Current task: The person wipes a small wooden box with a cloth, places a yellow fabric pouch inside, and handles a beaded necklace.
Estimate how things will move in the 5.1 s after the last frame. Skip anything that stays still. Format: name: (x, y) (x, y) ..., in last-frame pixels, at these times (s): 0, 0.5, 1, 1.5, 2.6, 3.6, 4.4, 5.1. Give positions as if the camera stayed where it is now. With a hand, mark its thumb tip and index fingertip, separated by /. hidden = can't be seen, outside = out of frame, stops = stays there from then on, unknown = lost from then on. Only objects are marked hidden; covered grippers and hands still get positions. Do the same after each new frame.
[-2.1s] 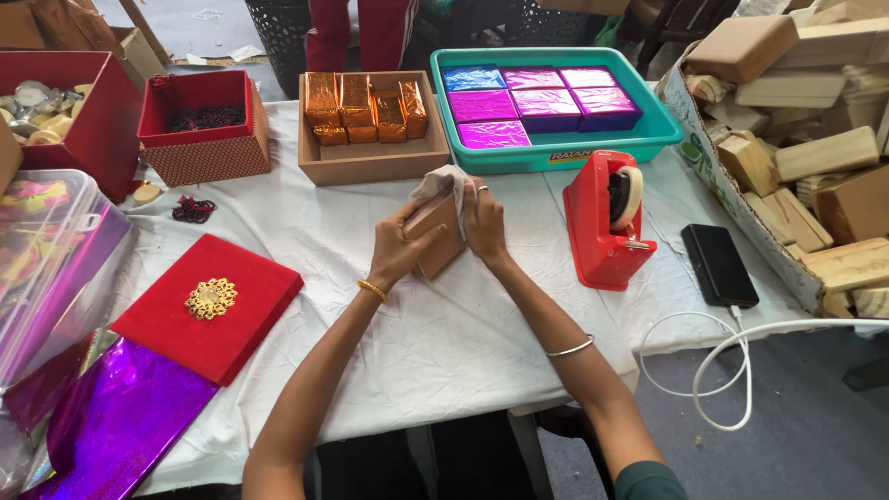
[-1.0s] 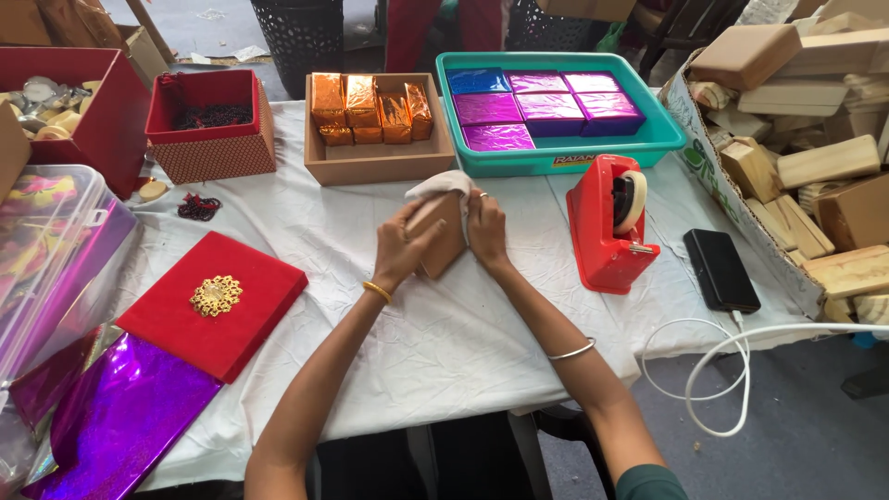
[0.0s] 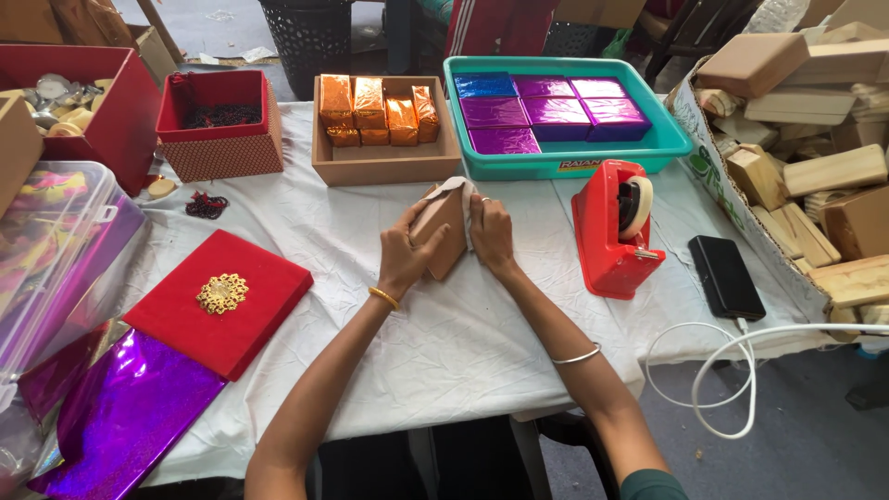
white wiping cloth: (460, 193) (464, 196) (451, 189) (447, 191) (453, 189) (441, 196) (431, 193) (446, 187)
left hand: (444, 227)/(426, 201) (445, 226)/(430, 199) (452, 233)/(435, 203) (459, 239)/(442, 206) (456, 240)/(442, 206) (454, 247)/(414, 188) (447, 248)/(396, 178) (450, 247)/(402, 181)
right hand: (476, 195)/(473, 201) (480, 195)/(479, 215) (481, 192)/(477, 209) (481, 187)/(467, 172) (482, 189)/(475, 179) (447, 198)/(458, 191) (444, 206)/(435, 196) (459, 196)/(452, 187)

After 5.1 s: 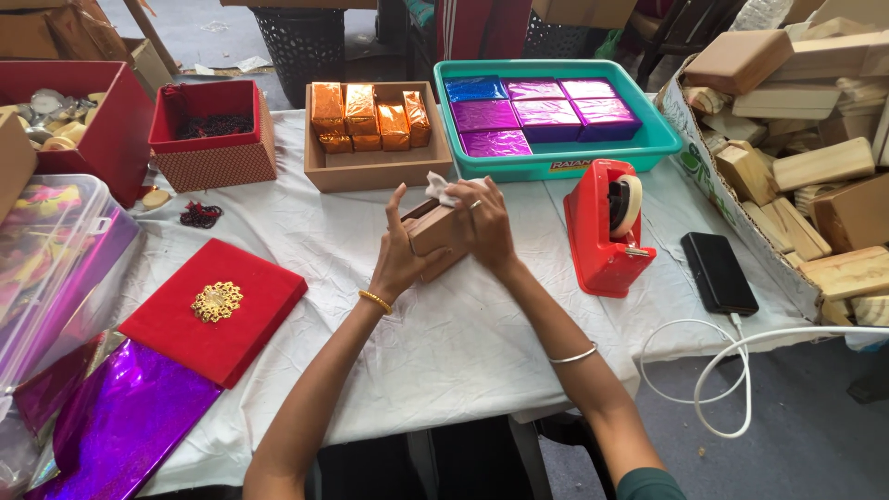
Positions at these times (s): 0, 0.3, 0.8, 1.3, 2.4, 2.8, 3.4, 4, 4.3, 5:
white wiping cloth: (444, 190) (444, 208) (444, 206) (444, 203) (454, 207) (458, 218) (475, 199) (444, 203) (442, 195) (439, 193)
left hand: (450, 249)/(402, 185) (435, 239)/(397, 185) (432, 238)/(396, 186) (441, 242)/(397, 185) (454, 256)/(422, 203) (454, 252)/(431, 208) (458, 268)/(431, 214) (464, 258)/(417, 191) (448, 252)/(413, 194) (445, 253)/(411, 201)
right hand: (458, 199)/(451, 190) (420, 233)/(409, 219) (419, 232)/(409, 217) (423, 225)/(413, 213) (427, 231)/(433, 204) (428, 245)/(447, 208) (473, 191)/(465, 188) (450, 220)/(438, 196) (449, 212)/(444, 201) (437, 217)/(430, 214)

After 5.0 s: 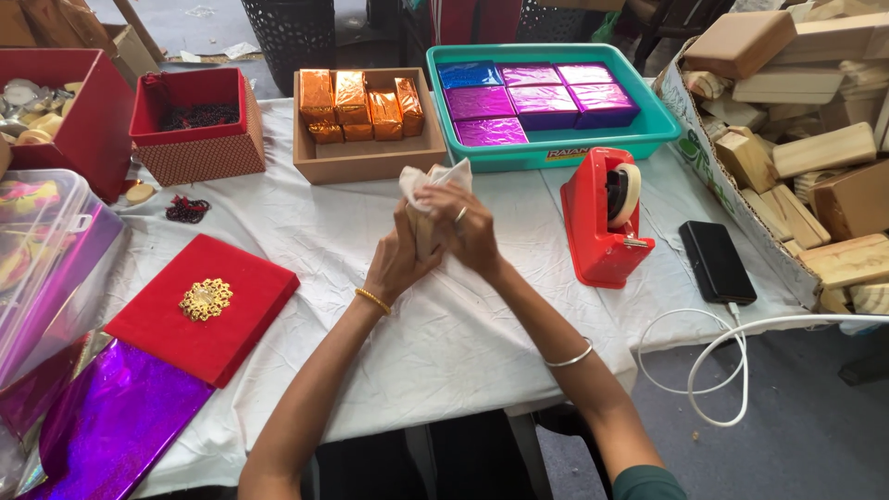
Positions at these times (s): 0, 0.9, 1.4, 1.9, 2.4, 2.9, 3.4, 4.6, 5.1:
small hinged wooden box: (428, 222) (429, 221) (426, 224) (464, 227) (424, 240) (417, 247) (427, 242) (421, 224) (415, 224)
white wiping cloth: (433, 183) (438, 179) (435, 185) (530, 178) (470, 223) (498, 212) (514, 233) hidden hidden
left hand: (441, 245)/(405, 193) (441, 241)/(407, 192) (442, 240)/(407, 197) (441, 253)/(443, 210) (389, 223)/(404, 202) (450, 251)/(413, 215) (437, 259)/(440, 208) (417, 255)/(397, 191) (412, 248)/(379, 195)
right hand: (432, 209)/(425, 205) (463, 178)/(457, 172) (442, 196)/(439, 192) (556, 163)/(543, 156) (454, 191)/(461, 190) (500, 172)/(509, 176) (456, 196)/(458, 197) stops

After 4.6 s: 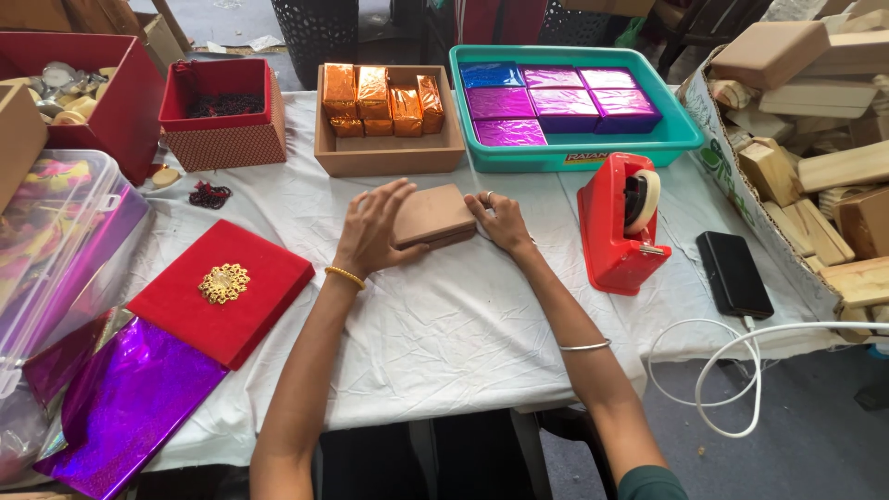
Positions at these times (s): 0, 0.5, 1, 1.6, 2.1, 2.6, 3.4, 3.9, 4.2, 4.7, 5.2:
white wiping cloth: hidden hidden hidden hidden (477, 221) (504, 222) (549, 223) stops
clear plastic container lid: (38, 244) (38, 244) (38, 244) (38, 244) (38, 244) (38, 244) (38, 244) (38, 244) outside outside outside
left hand: (427, 249)/(409, 184) (422, 242)/(392, 187) (420, 248)/(386, 180) (415, 252)/(373, 175) (415, 251)/(374, 174) (416, 252)/(372, 170) (407, 234)/(370, 170) (210, 178)/(202, 177) (127, 276)/(92, 225) (56, 271)/(70, 238) (38, 245)/(25, 245)
right hand: (466, 197)/(472, 202) (466, 195)/(470, 199) (449, 248)/(450, 186) (448, 227)/(455, 188) (467, 194)/(458, 184) (469, 185)/(472, 172) (497, 178)/(523, 162) (470, 210)/(474, 202) (465, 208)/(467, 203) stops

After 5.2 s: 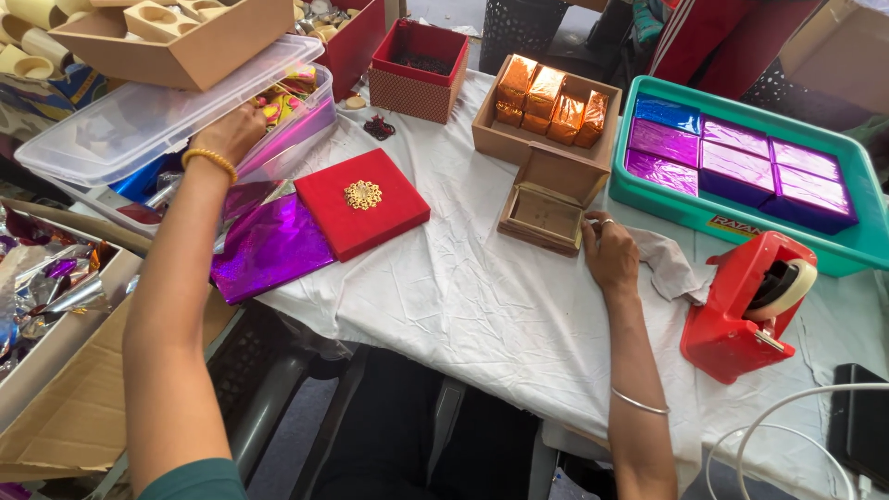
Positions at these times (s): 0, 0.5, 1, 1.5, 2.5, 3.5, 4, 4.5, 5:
yellow fabric pouch with pink flowers: (274, 106) (277, 105) (273, 92) (302, 27) (554, 175) (523, 203) (519, 209) (533, 195) (532, 196)
clear plastic container lid: (169, 110) (169, 108) (257, 84) stops
left hand: (267, 116)/(260, 113) (249, 120)/(249, 121) (264, 73)/(270, 61) outside (526, 167)/(541, 149) (515, 196)/(510, 183) (509, 201)/(511, 185) (513, 182)/(504, 197) (513, 168)/(506, 153)
right hand: (584, 222)/(589, 217) (584, 221)/(590, 217) (588, 222)/(593, 217) (586, 222)/(590, 218) (534, 212)/(590, 186) (555, 221)/(569, 202) (570, 216)/(573, 209) (568, 207)/(595, 207) (536, 231)/(543, 221)

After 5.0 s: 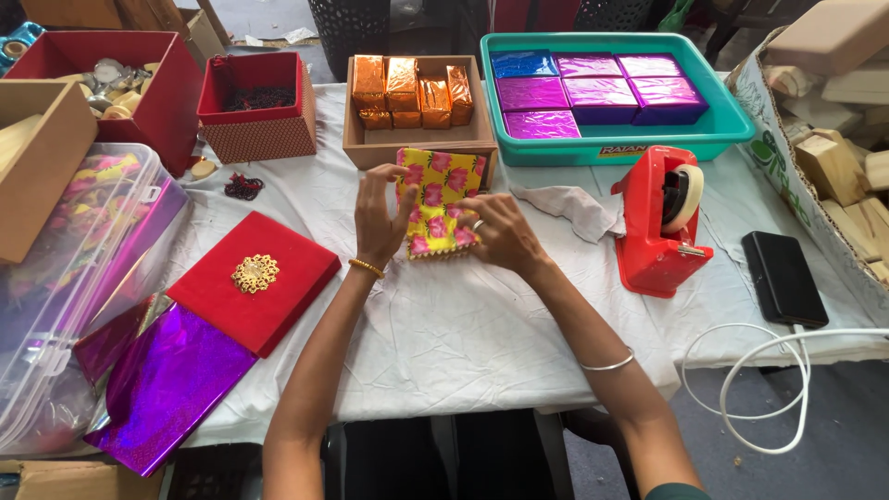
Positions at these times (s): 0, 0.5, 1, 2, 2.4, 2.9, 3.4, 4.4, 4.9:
yellow fabric pouch with pink flowers: (440, 203) (456, 204) (452, 192) (450, 185) (462, 178) (458, 193) (445, 203) (430, 199) (403, 214)
left hand: (409, 182)/(396, 170) (450, 234)/(454, 203) (417, 193)/(412, 182) (401, 173)/(382, 153) (416, 185)/(418, 178) (431, 213)/(429, 199) (401, 182)/(412, 188) (382, 173)/(384, 173) (342, 186)/(313, 168)
right hand: (458, 234)/(461, 223) (488, 197)/(502, 181) (481, 204)/(476, 189) (487, 187)/(502, 158) (505, 181)/(532, 145) (501, 184)/(516, 155) (487, 192)/(495, 164) (479, 194)/(478, 191) (473, 204)/(489, 178)

